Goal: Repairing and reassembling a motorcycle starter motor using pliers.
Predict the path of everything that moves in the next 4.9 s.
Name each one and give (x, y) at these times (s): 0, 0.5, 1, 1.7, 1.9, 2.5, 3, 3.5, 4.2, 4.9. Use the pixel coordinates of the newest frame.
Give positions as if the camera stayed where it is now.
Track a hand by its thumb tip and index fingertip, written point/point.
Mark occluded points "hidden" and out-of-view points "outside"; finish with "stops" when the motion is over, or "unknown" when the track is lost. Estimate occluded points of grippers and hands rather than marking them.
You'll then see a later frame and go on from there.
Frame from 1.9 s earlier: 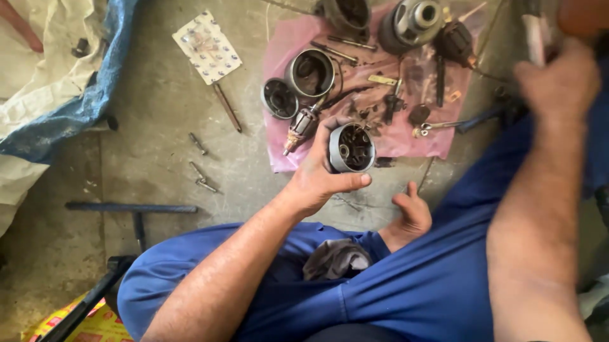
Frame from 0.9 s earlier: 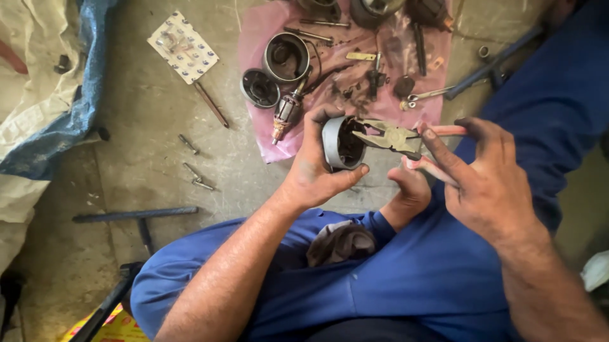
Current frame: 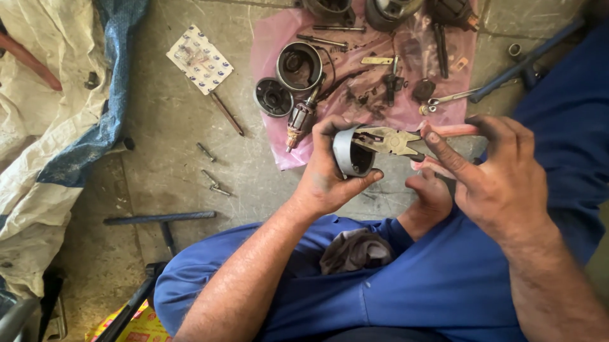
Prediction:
grey starter motor end housing: (354, 152) (345, 148) (342, 161) (332, 157) (330, 154) (328, 147) (336, 149) (329, 149) (323, 146) (326, 145)
pliers with pale pink handles: (419, 147) (404, 148) (396, 152) (421, 118) (414, 123) (426, 118) (413, 117) (420, 131) (358, 201) (352, 197)
left hand: (380, 176)/(346, 124) (361, 159)/(340, 122) (327, 130)/(341, 137) (312, 127)/(345, 145) (309, 125)/(337, 140) (300, 122)/(338, 133) (305, 122)/(350, 135) (304, 133)/(321, 123) (313, 141)/(316, 120) (321, 140)/(321, 119)
right hand: (454, 163)/(425, 136) (422, 169)/(439, 123) (421, 171)/(427, 133) (433, 144)/(434, 119) (439, 145)/(439, 122) (468, 128)/(453, 91) (450, 137)/(433, 91) (435, 169)/(422, 144) (403, 244)/(382, 229) (400, 240)/(377, 230)

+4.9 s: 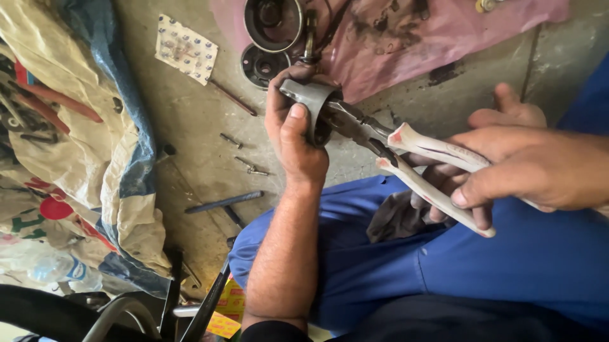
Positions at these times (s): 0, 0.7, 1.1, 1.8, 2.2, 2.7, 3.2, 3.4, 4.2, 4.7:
grey starter motor end housing: (315, 109) (323, 117) (327, 117) (332, 118) (302, 123) (306, 110) (319, 114) stops
pliers with pale pink handles: (392, 150) (395, 163) (395, 172) (399, 170) (417, 155) (424, 158) (400, 166) (395, 163) (398, 161) (386, 168)
left hand: (298, 109)/(306, 75) (310, 120)/(316, 88) (319, 128)/(322, 95) (326, 128)/(329, 96) (255, 103)/(292, 80) (257, 91)/(304, 73) (281, 98)/(309, 77) (291, 100)/(314, 78) (305, 106)/(313, 81) (312, 109)/(313, 84)
right hand: (464, 198)/(437, 185) (463, 211)/(436, 201) (454, 218)/(426, 207) (419, 209)/(400, 192) (443, 198)/(423, 175) (472, 206)/(430, 180) (493, 228)/(415, 179) (494, 227)/(404, 174) (482, 211)/(414, 179) (444, 229)/(418, 216)

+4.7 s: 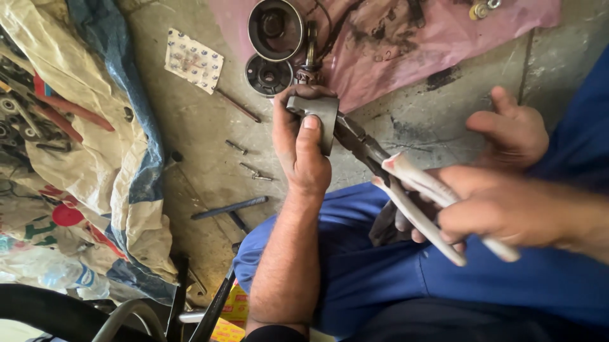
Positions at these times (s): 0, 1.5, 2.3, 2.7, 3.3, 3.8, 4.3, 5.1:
grey starter motor end housing: (319, 121) (315, 108) (370, 75) (366, 71) (365, 63) (364, 61) (368, 58) (369, 58)
pliers with pale pink handles: (386, 172) (417, 100) (419, 110) stops
brown metal punch rod: (238, 105) (238, 105) (238, 105) (238, 105) (221, 99) (201, 103) (326, 48) (337, 43)
left hand: (312, 117)/(312, 93) (292, 131)/(303, 72) (389, 100)/(336, 60) (390, 100)/(333, 60) (223, 90)/(199, 89) (220, 98)/(204, 86) (337, 47)/(333, 26) (348, 51)/(344, 31)
right hand: (445, 231)/(420, 219) (495, 96)/(436, 70) (402, 96)/(394, 63) (398, 86)/(390, 59) (395, 82)/(390, 48) (396, 79)/(390, 42) stops

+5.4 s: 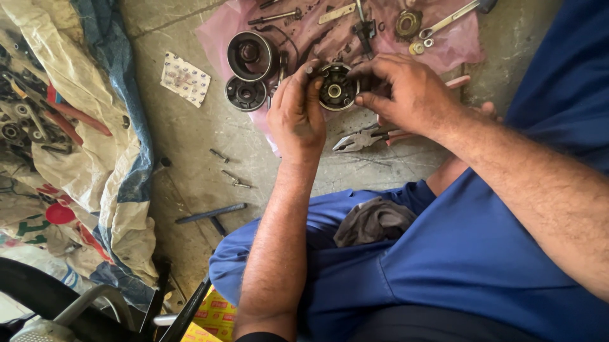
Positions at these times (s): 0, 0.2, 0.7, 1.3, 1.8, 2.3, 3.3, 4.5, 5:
grey starter motor end housing: (337, 87) (335, 88) (335, 89) (337, 89) (328, 93) (330, 96) (337, 94) (343, 98) (345, 104)
brown metal punch rod: (311, 74) (306, 76) (301, 76) (296, 93) hidden hidden hidden (291, 101) (300, 93)
left hand: (315, 79)/(313, 63) (312, 79)/(309, 65) (307, 81)/(306, 66) (306, 100)/(299, 92) (343, 118)/(299, 92) (345, 120)/(304, 91) (350, 119)/(310, 92) (318, 111)/(298, 95) (312, 103)/(295, 76)

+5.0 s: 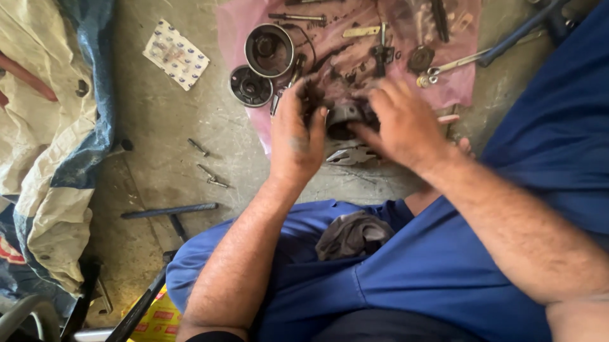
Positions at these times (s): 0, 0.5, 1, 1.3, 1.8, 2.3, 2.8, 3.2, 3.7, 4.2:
grey starter motor end housing: (346, 118) (352, 101) (356, 102) (358, 106) (353, 117) (347, 133) (340, 45) (334, 44) (328, 46) (326, 53)
brown metal punch rod: (309, 98) (313, 94) (336, 97) (335, 101) (312, 92) (290, 84) (270, 76) (286, 30) (281, 34) (257, 34)
left hand: (319, 111)/(312, 80) (326, 101)/(318, 86) (340, 99)/(341, 83) (341, 102)/(340, 88) (336, 114)/(335, 98) (331, 135)/(330, 126) (287, 68)/(282, 56) (299, 29)/(294, 9) (295, 37)/(291, 20) (274, 31)/(261, 3)
right hand: (352, 128)/(360, 95) (355, 100)/(360, 75) (360, 97)/(364, 74) (364, 99)/(365, 78) (351, 139)/(356, 97) (346, 155)/(341, 128) (337, 79)/(335, 43) (330, 81)/(342, 5) (325, 85)/(338, 10) (331, 83)/(331, 16)

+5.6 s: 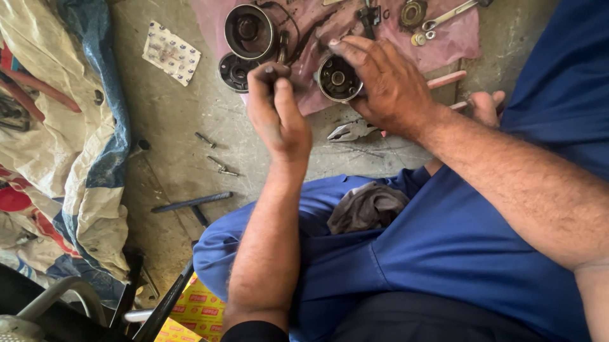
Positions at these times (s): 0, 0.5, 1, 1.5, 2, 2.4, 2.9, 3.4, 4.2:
grey starter motor end housing: (340, 77) (337, 78) (340, 79) (341, 79) (343, 81) (342, 82) (343, 82) (341, 81) (322, 84)
brown metal punch rod: (271, 73) (289, 71) (308, 70) (317, 73) (319, 72) (318, 72) (323, 77) (276, 68) hidden
left hand: (286, 79)/(284, 65) (307, 93)/(306, 62) (314, 81)/(292, 56) (322, 78)/(315, 61) (323, 78)/(317, 61) (322, 78)/(315, 61) (324, 81)/(323, 66) (294, 76)/(277, 51) (333, 115)/(288, 73)
right hand: (348, 96)/(336, 46) (351, 99)/(334, 47) (343, 98)/(339, 46) (348, 95)/(339, 47) (348, 94)/(340, 50) (349, 97)/(340, 51) (350, 96)/(341, 52) (341, 107)/(339, 50) (336, 110)/(312, 54)

